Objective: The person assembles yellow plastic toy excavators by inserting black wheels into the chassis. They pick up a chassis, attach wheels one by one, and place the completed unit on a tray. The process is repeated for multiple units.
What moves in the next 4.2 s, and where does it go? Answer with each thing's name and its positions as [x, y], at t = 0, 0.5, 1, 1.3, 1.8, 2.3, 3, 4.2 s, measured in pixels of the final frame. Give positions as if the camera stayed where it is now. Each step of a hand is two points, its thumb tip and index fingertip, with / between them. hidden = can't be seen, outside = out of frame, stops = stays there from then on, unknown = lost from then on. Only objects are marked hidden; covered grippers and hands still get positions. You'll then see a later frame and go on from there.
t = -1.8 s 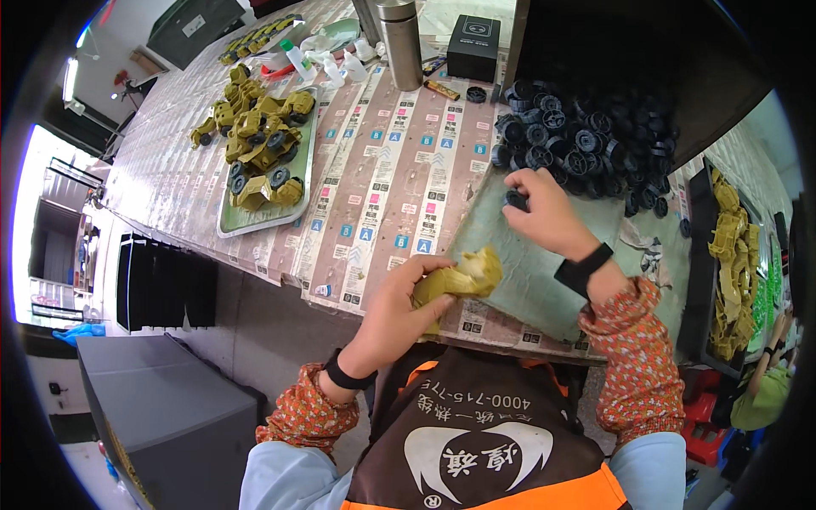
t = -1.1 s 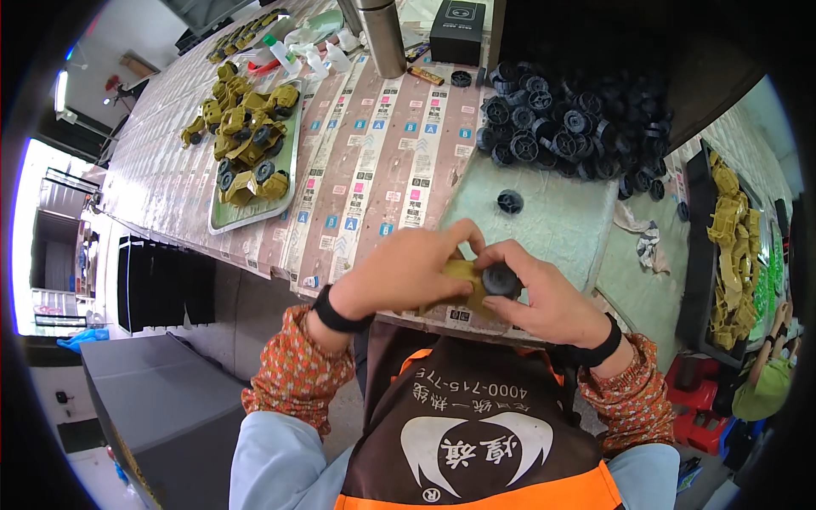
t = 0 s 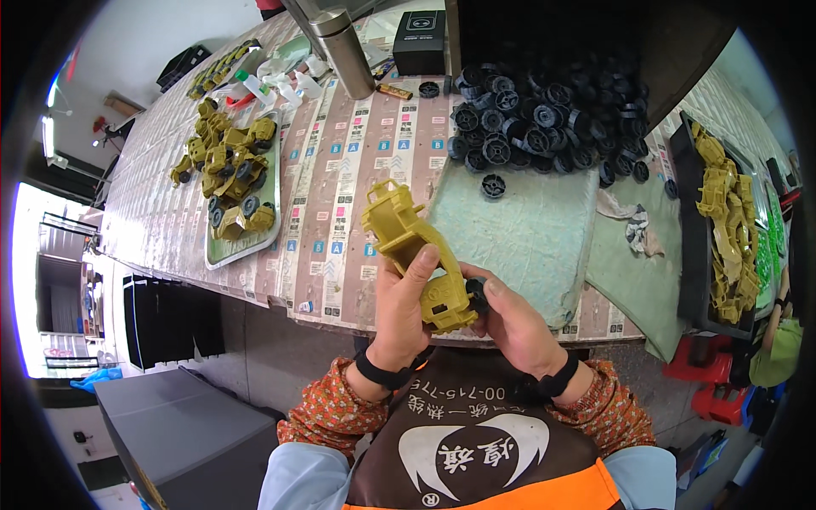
yellow toy chassis: [418, 255] [424, 259] [428, 277] [419, 259] [417, 270] [435, 284] [436, 293] [436, 298]
black toy wheel: [477, 297] [478, 300] [469, 306] [463, 310] [451, 323] hidden hidden hidden
black toy wheel: [492, 186] [492, 186] [492, 186] [492, 186] [484, 196] [458, 252] [459, 253] [472, 247]
left hand: [427, 249]/[429, 233] [432, 252]/[428, 236] [445, 277]/[433, 255] [422, 256]/[417, 231] [389, 252]/[425, 239] [435, 271]/[418, 232] [438, 275]/[421, 241] [443, 285]/[426, 247]
right hand: [490, 279]/[455, 268] [490, 285]/[456, 276] [487, 324]/[456, 271] [485, 239]/[480, 217] [484, 198]/[490, 181] [466, 253]/[437, 217] [469, 251]/[451, 232] [479, 256]/[473, 231]

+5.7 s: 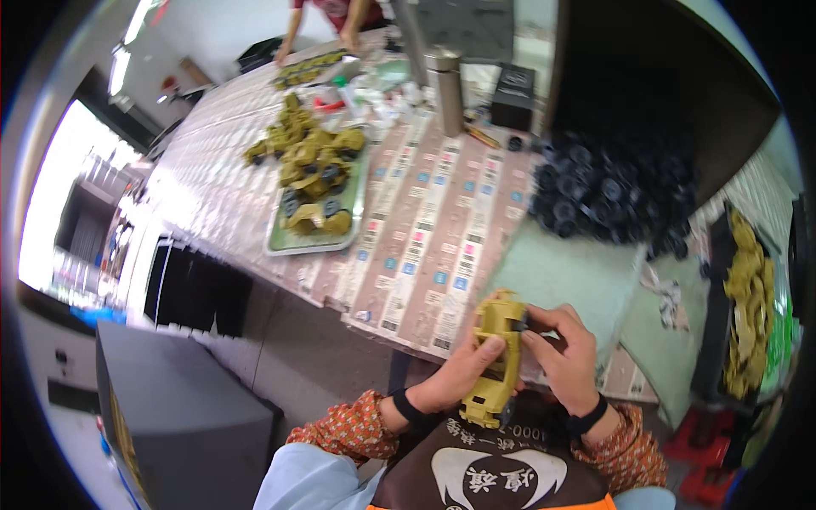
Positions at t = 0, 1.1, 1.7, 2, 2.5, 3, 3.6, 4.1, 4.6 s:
yellow toy chassis: [493, 358] [310, 181] [324, 183] stops
yellow toy chassis: hidden hidden hidden hidden hidden [668, 322] [519, 336] [495, 290] [502, 304]
yellow toy chassis: hidden hidden hidden hidden [751, 345] [732, 303] [593, 278] [562, 277] [562, 277]
black toy wheel: hidden hidden hidden hidden hidden hidden hidden [603, 211] [591, 279]
left hand: [503, 336]/[499, 299] [282, 169]/[282, 167] [290, 151]/[269, 138] [401, 144]/[394, 115] [470, 201]/[481, 177] [569, 266]/[580, 268] [503, 357]/[521, 313] [483, 291]/[503, 272] [496, 294]/[521, 279]
right hand: [527, 336]/[530, 310] [676, 302]/[679, 289] [730, 361]/[754, 336] [734, 360]/[752, 339] [756, 356]/[761, 345] [720, 342]/[724, 326] [591, 325]/[590, 295] [601, 221]/[605, 202] [589, 283]/[603, 273]

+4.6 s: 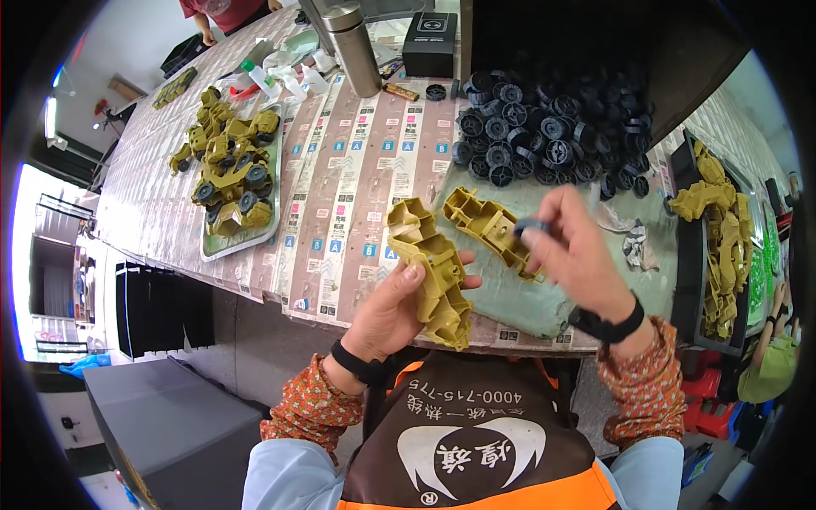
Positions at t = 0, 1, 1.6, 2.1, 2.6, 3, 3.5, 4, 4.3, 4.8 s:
yellow toy chassis: [431, 273] [445, 316] [445, 324] [445, 329] [448, 336] [459, 359] [449, 368] [440, 368] [423, 342] [408, 281]
black toy wheel: [532, 229] [497, 261] [490, 274] [485, 276] [485, 288] [492, 306] [501, 333] [492, 342] [461, 288] [382, 222]
left hand: [418, 265]/[451, 240] [450, 297]/[452, 265] [455, 305]/[441, 261] [454, 309]/[439, 266] [461, 320]/[454, 283] [460, 339]/[479, 329] [452, 364]/[478, 328] [453, 360]/[477, 351] [413, 311]/[453, 306] [397, 274]/[408, 246]
right hand: [529, 234]/[545, 220] [501, 271]/[487, 238] [507, 274]/[488, 249] [494, 289]/[488, 256] [485, 307]/[485, 269] [492, 326]/[494, 287] [493, 338]/[484, 278] [488, 348]/[467, 316] [505, 244]/[499, 224] [511, 186]/[510, 169]

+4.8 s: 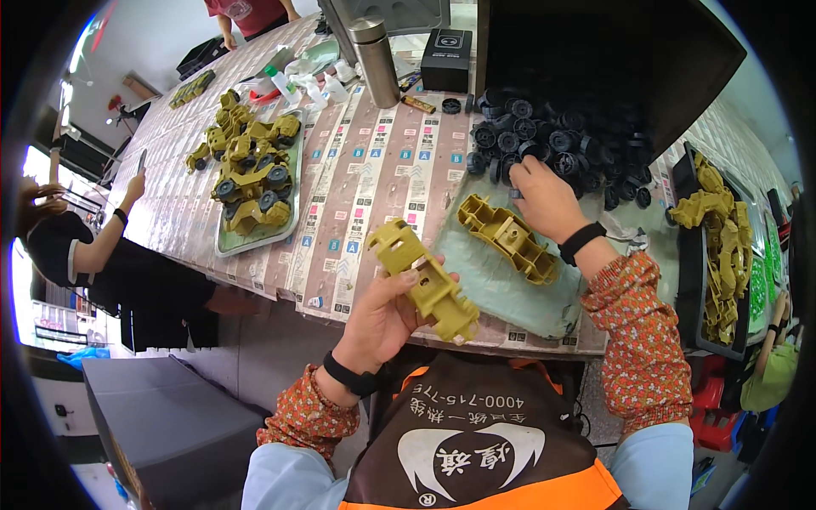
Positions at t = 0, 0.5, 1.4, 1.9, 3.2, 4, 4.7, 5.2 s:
yellow toy chassis: [422, 280] [411, 277] [412, 284] [436, 273] [414, 279] [437, 292] [423, 261] [458, 266]
black toy wheel: [399, 224] [402, 215] [406, 227] hidden [394, 235] [427, 256] [433, 207] hidden
black toy wheel: [518, 191] [480, 285] [461, 298] hidden [466, 317] [491, 331] [457, 300] hidden
black toy wheel: hidden hidden hidden hidden hidden hidden [532, 179] [510, 206]
left hand: [412, 273]/[422, 249] [429, 279]/[431, 248] [441, 286]/[412, 248] [461, 282]/[423, 243] [444, 298]/[435, 232] [475, 311]/[464, 261] [439, 268]/[439, 232] [457, 306]/[444, 245]
right hand: [518, 197]/[517, 180] [474, 290]/[469, 274] [472, 314]/[457, 277] [445, 354]/[459, 285] [473, 307]/[452, 299] [475, 323]/[453, 290] [534, 194]/[534, 174] [520, 195]/[514, 192]

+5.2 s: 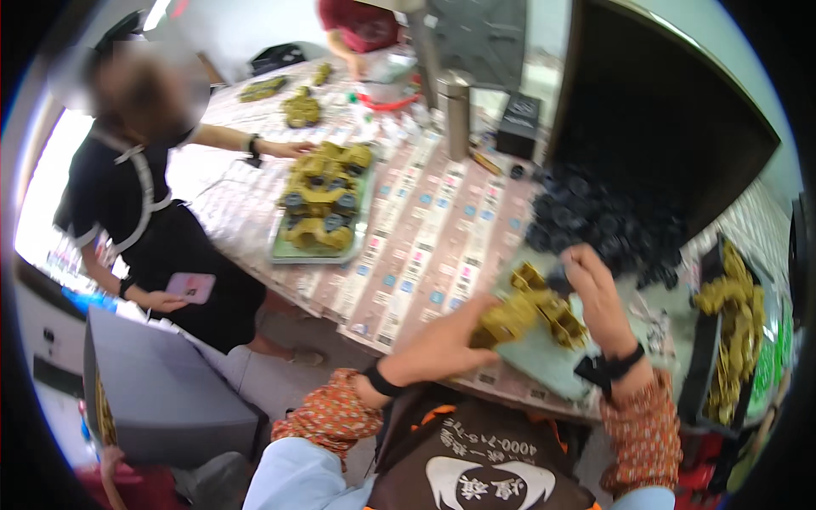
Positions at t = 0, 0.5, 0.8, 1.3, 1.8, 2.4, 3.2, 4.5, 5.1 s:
yellow toy chassis: [505, 321] [501, 344] [490, 294] [469, 300] [493, 306] [487, 304] [497, 308] [489, 315] [498, 310]
black toy wheel: [561, 277] [545, 314] [552, 296] [529, 344] [512, 359] [515, 358] [518, 356] [507, 359] [515, 361]
left hand: [497, 356]/[496, 300] [498, 356]/[508, 296] [504, 321]/[472, 272] [472, 310]/[470, 276] [499, 330]/[488, 283] [492, 313]/[486, 287] [504, 317]/[495, 294] [492, 320]/[483, 301] [502, 321]/[492, 296]
right hand: [572, 269]/[567, 265] [545, 304]/[547, 303] [559, 291]/[562, 290] [520, 351]/[527, 329] [506, 375]/[520, 343] [539, 355]/[534, 328] [516, 374]/[523, 340] [503, 410]/[522, 339] [509, 427]/[525, 341]

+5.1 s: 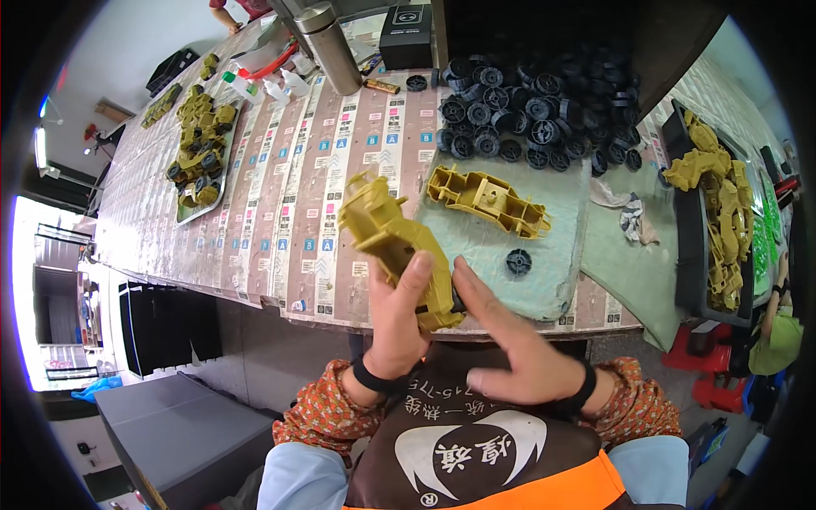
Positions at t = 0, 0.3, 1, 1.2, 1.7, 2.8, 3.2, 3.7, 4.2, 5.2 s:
yellow toy chassis: [400, 252] [430, 265] [422, 282] [424, 283] [427, 285] [260, 221] [240, 217] [228, 221] stops
yellow toy chassis: [488, 201] [488, 201] [488, 201] [488, 201] [488, 201] [488, 201] [484, 196] [435, 274] [400, 269] [404, 288]
black toy wheel: [456, 300] [460, 319] [459, 330] hidden hidden hidden hidden hidden hidden hidden
black toy wheel: [518, 261] [513, 258] [460, 229] [457, 237] [454, 242] hidden hidden hidden hidden hidden
left hand: [425, 258]/[408, 230] [421, 263]/[429, 231] [441, 286]/[417, 240] [438, 279]/[403, 230] [442, 281]/[404, 231] [259, 209]/[240, 202] [235, 199]/[216, 197] [395, 233]/[405, 175] [394, 240]/[406, 214] [372, 251]/[431, 249]
right hand: [477, 377]/[459, 273] [521, 271]/[528, 249] [456, 242]/[471, 224] [458, 253]/[463, 228] [468, 277]/[456, 223] [554, 204]/[550, 175] [508, 229]/[509, 175] [494, 286]/[460, 230] [463, 288]/[449, 274] [465, 265]/[457, 215]

